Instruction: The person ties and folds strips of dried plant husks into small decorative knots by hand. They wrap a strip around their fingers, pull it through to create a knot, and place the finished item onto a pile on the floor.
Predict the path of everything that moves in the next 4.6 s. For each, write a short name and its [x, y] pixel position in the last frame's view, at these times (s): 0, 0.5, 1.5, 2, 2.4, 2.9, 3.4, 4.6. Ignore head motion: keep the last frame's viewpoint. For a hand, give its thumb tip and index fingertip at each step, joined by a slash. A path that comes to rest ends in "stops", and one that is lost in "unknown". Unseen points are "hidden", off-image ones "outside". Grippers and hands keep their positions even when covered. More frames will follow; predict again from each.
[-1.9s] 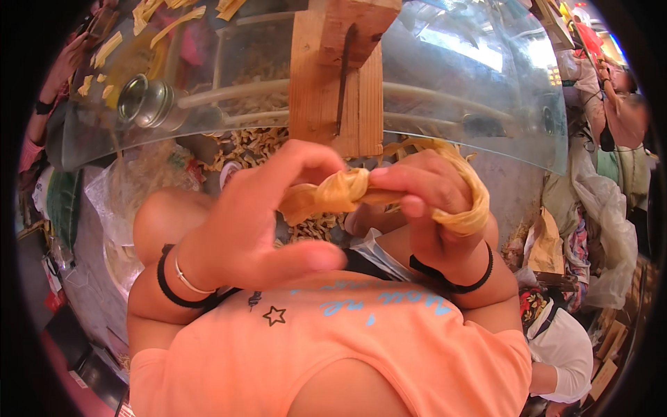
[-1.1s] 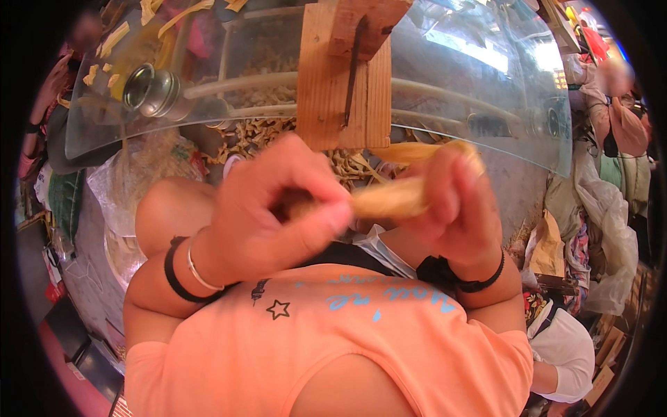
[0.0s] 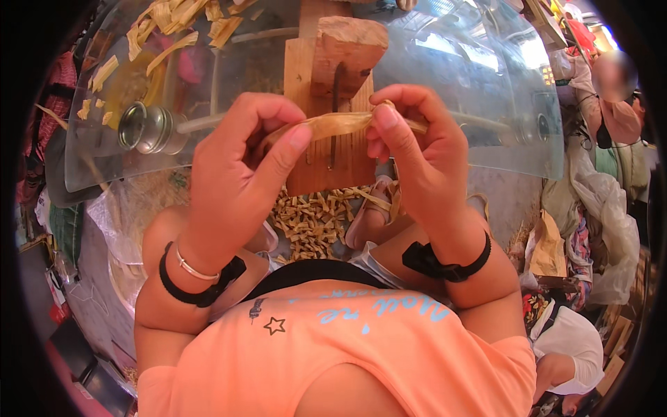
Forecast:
long dried husk strip: [339, 124] [274, 143] [339, 280] [389, 231] [381, 246] [354, 242] [364, 231] [343, 214]
left hand: [303, 132]/[293, 119] [261, 158]/[258, 153] [350, 252]/[343, 217] [349, 291]/[339, 278] [328, 250]/[336, 217] [330, 259]/[320, 256] [334, 251]/[333, 209] [335, 226]/[327, 196]
right hand: [377, 114]/[375, 102] [395, 150]/[392, 133] [341, 333]/[358, 325] [353, 255]/[342, 248] [345, 261]/[350, 237] [385, 220]/[364, 186] [399, 218]/[348, 214] [357, 217]/[370, 171]

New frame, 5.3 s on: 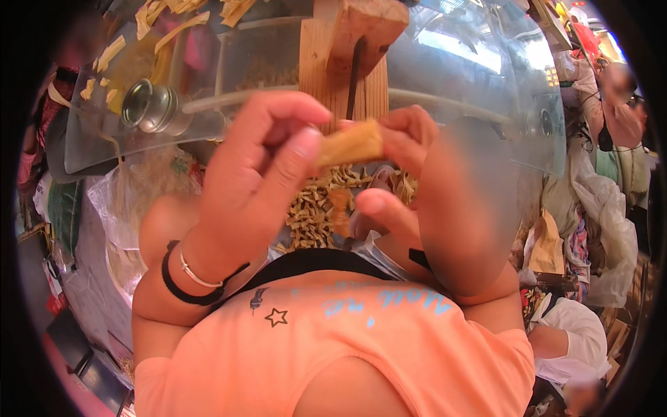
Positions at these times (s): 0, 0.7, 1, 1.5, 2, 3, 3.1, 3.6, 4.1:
long dried husk strip: [346, 145] [354, 267] [401, 196] [367, 232] [437, 206] [404, 201] [402, 203] [391, 221] [343, 193]
left hand: [313, 136]/[321, 114] [376, 217]/[374, 157] [365, 231]/[357, 202] [348, 220]/[370, 189] [376, 245]/[400, 226] [357, 239]/[369, 193] [361, 230]/[375, 196] [360, 230]/[369, 219] [334, 233]/[319, 170]
right hand: [361, 189]/[358, 135] [357, 271]/[363, 257] [404, 218]/[383, 218] [389, 252]/[391, 231] [382, 193]/[403, 170] [407, 198]/[398, 206] [423, 186]/[396, 179] [469, 148]/[446, 206] [368, 261]/[370, 240]

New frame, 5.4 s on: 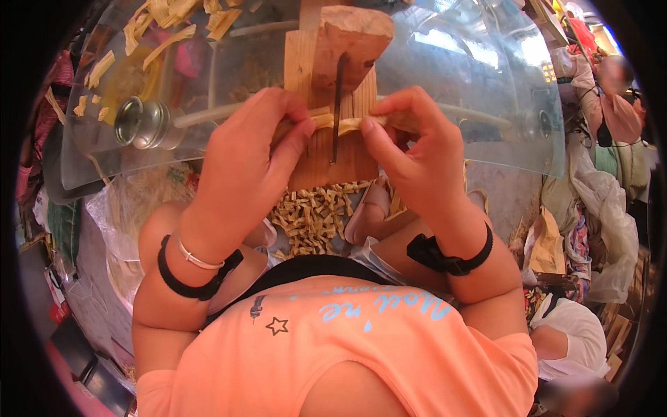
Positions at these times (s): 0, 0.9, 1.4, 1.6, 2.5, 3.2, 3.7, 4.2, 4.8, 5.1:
long dried husk strip: [328, 123] [351, 293] [418, 211] [439, 225] [407, 251] [427, 226] [350, 222] [332, 128] [276, 120] [371, 207]
left hand: [304, 128]/[298, 121] [377, 273]/[388, 230] [362, 219]/[348, 221] [356, 266]/[350, 238] [364, 254]/[347, 244] [346, 268]/[360, 248] [332, 254]/[310, 195] [301, 136]/[287, 126] [252, 119]/[267, 112] [338, 196]/[345, 139]
right hand: [364, 129]/[379, 116] [342, 306]/[350, 292] [383, 213]/[351, 222] [394, 245]/[379, 231] [359, 240]/[366, 222] [374, 257]/[396, 262] [367, 273]/[385, 242] [375, 121]/[385, 101] [390, 158]/[375, 142] [339, 232]/[330, 178]

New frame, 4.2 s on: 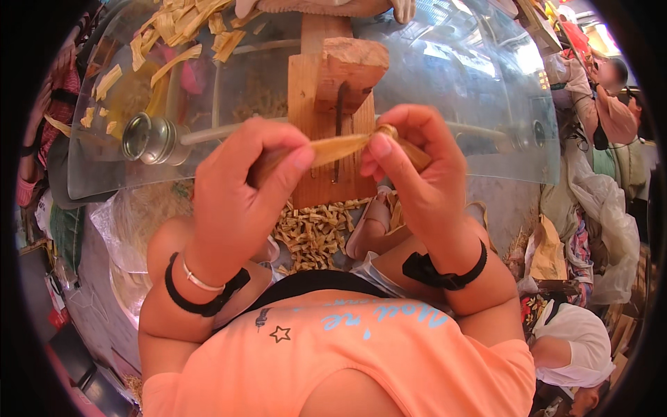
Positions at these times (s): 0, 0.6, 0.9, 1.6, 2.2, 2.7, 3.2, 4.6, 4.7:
long dried husk strip: [333, 149] [282, 141] [370, 221] [388, 262] [435, 251] [403, 275] [401, 283] [353, 260] [354, 263]
left hand: [305, 156]/[292, 147] [260, 140]/[273, 134] [340, 212]/[346, 159] [365, 288]/[359, 224] [342, 256]/[345, 234] [342, 255]/[353, 219] [361, 276]/[348, 264] [338, 265]/[352, 245] [340, 265]/[355, 245]
right hand: [373, 142]/[382, 123] [387, 177]/[373, 161] [341, 245]/[333, 195] [363, 295]/[371, 315] [387, 264]/[387, 248] [363, 247]/[372, 236] [357, 251]/[365, 243] [366, 273]/[376, 268] [361, 268]/[374, 265]

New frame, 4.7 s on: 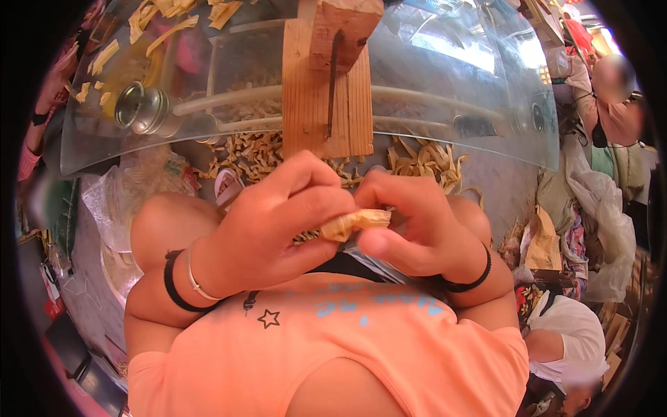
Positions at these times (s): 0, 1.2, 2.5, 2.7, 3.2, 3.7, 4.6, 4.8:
long dried husk strip: [344, 224] [292, 98] [430, 210] [415, 216] [412, 233] [380, 231] [370, 197] [387, 169]
left hand: [329, 229]/[345, 202] [272, 112]/[277, 90] [341, 225]/[328, 218] [325, 226]/[320, 200] [342, 237]/[355, 197] [317, 233]/[301, 228] [303, 225]/[291, 191] [304, 219]/[287, 184]
right hand: [351, 228]/[366, 230] [357, 169]/[364, 106] [355, 200]/[345, 204] [365, 228]/[366, 214] [354, 207]/[371, 195] [348, 224]/[356, 210] [405, 186]/[387, 198] [448, 143]/[413, 122]

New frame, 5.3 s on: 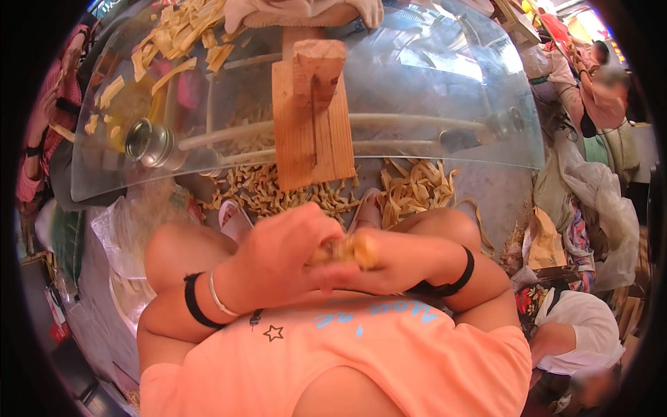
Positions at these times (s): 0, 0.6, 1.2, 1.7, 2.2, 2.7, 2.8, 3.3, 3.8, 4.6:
long dried husk strip: [349, 250] [372, 240] [368, 247] [367, 217] [337, 246] [329, 242] [336, 226] [315, 130] hidden hidden
left hand: [346, 258]/[341, 237] [321, 254]/[325, 220] [322, 252]/[328, 207] [335, 245]/[343, 225] [306, 252]/[293, 249] [299, 251]/[299, 214] [309, 250]/[312, 217] [282, 146]/[275, 135] [336, 289]/[346, 260] [265, 323]/[274, 307]
right hand: [331, 282]/[333, 285] [348, 262]/[342, 247] [343, 267]/[347, 249] [350, 215]/[347, 194] [343, 250]/[368, 244] [348, 242]/[368, 234] [345, 234]/[359, 225] [336, 127]/[343, 118] [526, 356]/[490, 347] [514, 232]/[500, 242]

